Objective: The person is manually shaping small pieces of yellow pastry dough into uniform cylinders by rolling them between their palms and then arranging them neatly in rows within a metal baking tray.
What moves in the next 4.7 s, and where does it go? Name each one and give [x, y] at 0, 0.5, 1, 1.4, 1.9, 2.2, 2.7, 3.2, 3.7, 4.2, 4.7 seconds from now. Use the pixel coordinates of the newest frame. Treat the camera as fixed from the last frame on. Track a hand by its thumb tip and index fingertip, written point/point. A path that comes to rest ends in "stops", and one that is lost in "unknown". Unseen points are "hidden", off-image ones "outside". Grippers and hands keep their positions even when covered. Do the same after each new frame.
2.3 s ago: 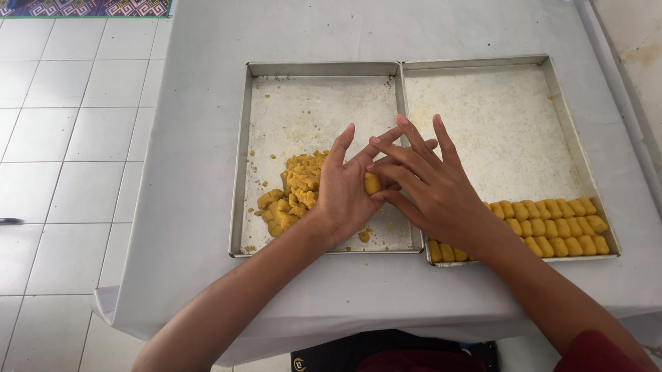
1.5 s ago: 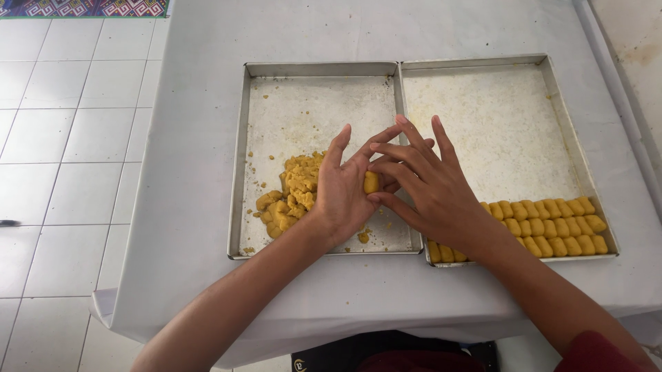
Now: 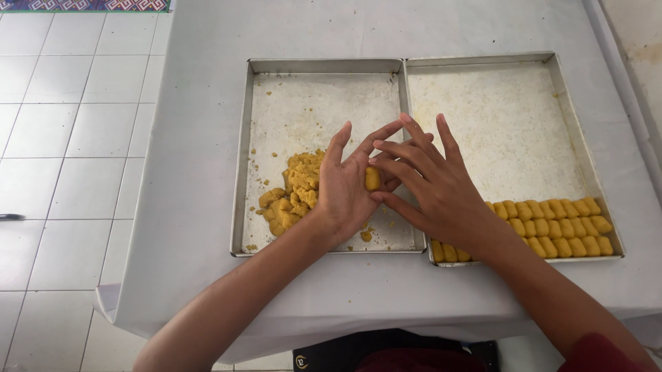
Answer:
yellow dough piece: [372, 179] [372, 179] [373, 180] [373, 180] [379, 184] [450, 141] [477, 195] [471, 193] [476, 192] hidden hidden
left hand: [344, 127]/[402, 125] [346, 126]/[403, 125] [346, 125]/[406, 125] [346, 125]/[405, 124] [346, 122]/[405, 125] [333, 123]/[387, 120] [333, 122]/[387, 121] [335, 123]/[389, 122] [359, 133]/[404, 137] [365, 147]/[386, 136] [350, 139]/[383, 139]
right hand: [376, 201]/[374, 165] [376, 200]/[375, 164] [377, 200]/[374, 164] [377, 201]/[375, 165] [378, 202]/[380, 173] [445, 164]/[456, 130] [474, 207]/[480, 193] [472, 200]/[470, 185] [457, 173]/[448, 134] [324, 178]/[318, 171] [322, 170]/[338, 167]

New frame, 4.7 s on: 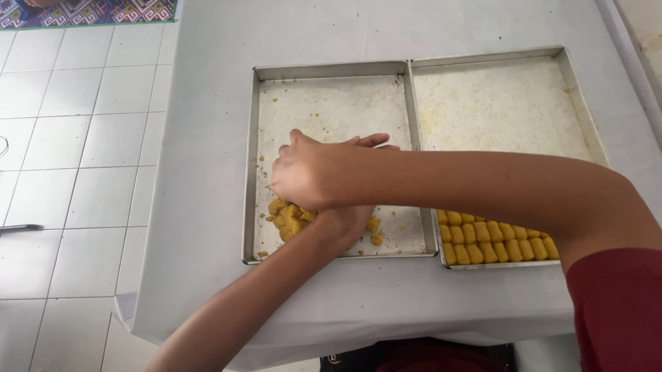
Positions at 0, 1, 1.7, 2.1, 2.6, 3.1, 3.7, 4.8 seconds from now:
yellow dough piece: hidden hidden hidden hidden hidden [376, 175] [358, 179] [353, 175]
left hand: [355, 142]/[388, 141] [347, 137]/[389, 142] [351, 137]/[409, 146] [360, 133]/[409, 145] [329, 141]/[376, 129] [345, 144]/[388, 135] [339, 142]/[386, 130] [322, 131]/[380, 121]
right hand: [328, 173]/[344, 170] [365, 177]/[376, 156] [329, 190]/[326, 191] [324, 187]/[315, 186] [329, 157]/[310, 151] [388, 184]/[374, 156] [387, 181]/[366, 162] [374, 231]/[372, 214]

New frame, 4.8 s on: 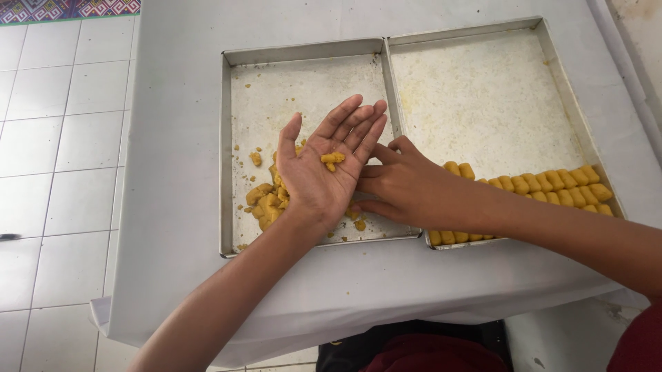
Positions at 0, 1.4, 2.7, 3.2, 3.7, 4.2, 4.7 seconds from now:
yellow dough piece: [332, 159] [333, 159] [332, 160] [347, 162] [340, 162] [344, 163] [336, 163]
left hand: [297, 114]/[357, 101] [293, 115]/[355, 103] [291, 116]/[351, 107] [310, 118]/[371, 116] [299, 116]/[362, 108] [305, 111]/[375, 105] [310, 116]/[383, 104]
right hand: [358, 216]/[356, 199] [381, 185]/[385, 171] [399, 162]/[391, 159] [356, 165]/[351, 155] [383, 141]/[371, 116] [386, 167]/[389, 151] [344, 194]/[338, 154]

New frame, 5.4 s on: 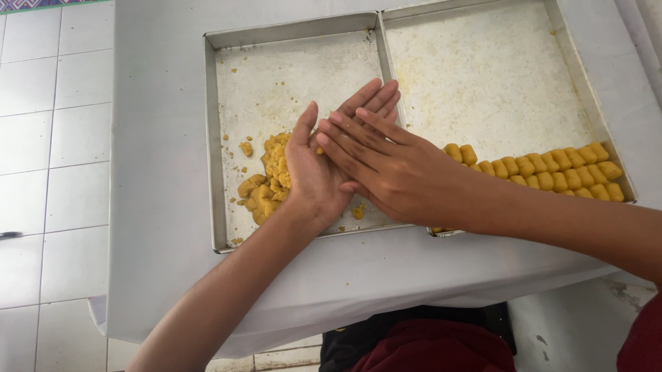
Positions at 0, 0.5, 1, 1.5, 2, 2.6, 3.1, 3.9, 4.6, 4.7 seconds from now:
left hand: [314, 104]/[379, 82] [312, 105]/[376, 81] [316, 107]/[379, 78] [308, 114]/[368, 82] [312, 107]/[371, 74] [325, 107]/[382, 82] [306, 100]/[360, 68] [307, 96]/[370, 73] [307, 104]/[365, 79] [303, 107]/[358, 81]
right hand: [351, 182]/[327, 142] [351, 165]/[328, 161] [353, 168]/[338, 153] [348, 232]/[330, 165] [348, 243]/[325, 153] [342, 228]/[322, 140] [361, 244]/[331, 154] [362, 226]/[322, 160] [362, 225]/[321, 156] [359, 216]/[330, 136]

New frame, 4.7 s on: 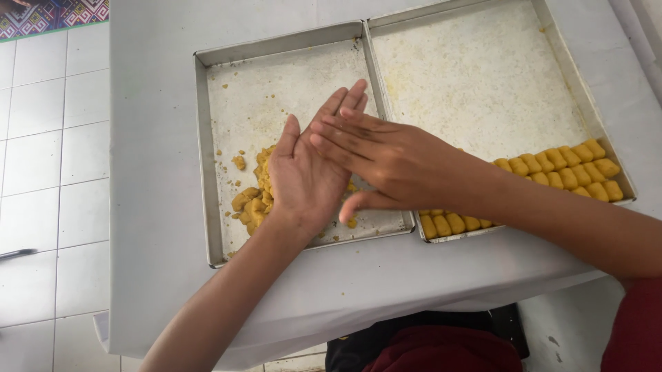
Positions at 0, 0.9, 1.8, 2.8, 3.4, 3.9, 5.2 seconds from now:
yellow dough piece: hidden [323, 145] [327, 134] hidden hidden hidden [334, 173]
left hand: [289, 118]/[343, 90] [292, 115]/[342, 89] [291, 114]/[342, 86] [288, 112]/[347, 82] [286, 112]/[346, 83] [288, 117]/[347, 91] [305, 106]/[382, 102]
right hand: [348, 225]/[317, 147] [349, 241]/[324, 138] [341, 217]/[332, 114] [349, 255]/[312, 168] [350, 254]/[315, 165] [349, 251]/[315, 164] [348, 192]/[324, 157]

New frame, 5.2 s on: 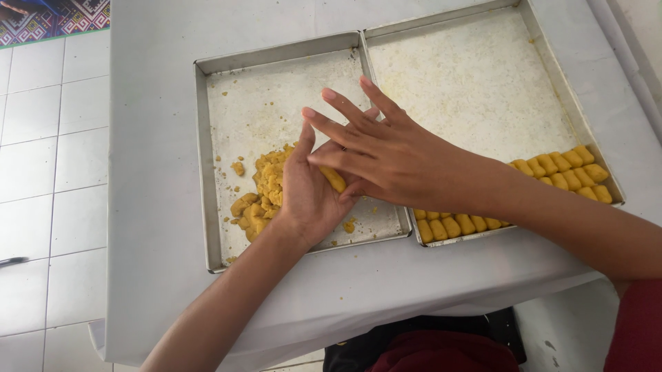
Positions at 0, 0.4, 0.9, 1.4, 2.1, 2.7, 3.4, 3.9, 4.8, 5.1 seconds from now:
left hand: [305, 112]/[379, 108] [285, 108]/[381, 111] [278, 117]/[369, 116] [274, 121]/[366, 118] [272, 121]/[367, 118] [271, 121]/[363, 117] [268, 123]/[362, 118] [267, 123]/[363, 114] [268, 126]/[360, 119] [267, 122]/[360, 113]
right hand: [347, 196]/[323, 162] [347, 198]/[329, 167] [348, 196]/[321, 164] [349, 195]/[333, 163] [342, 205]/[324, 168] [350, 191]/[328, 160] [353, 179]/[333, 154] [340, 201]/[333, 169] stops

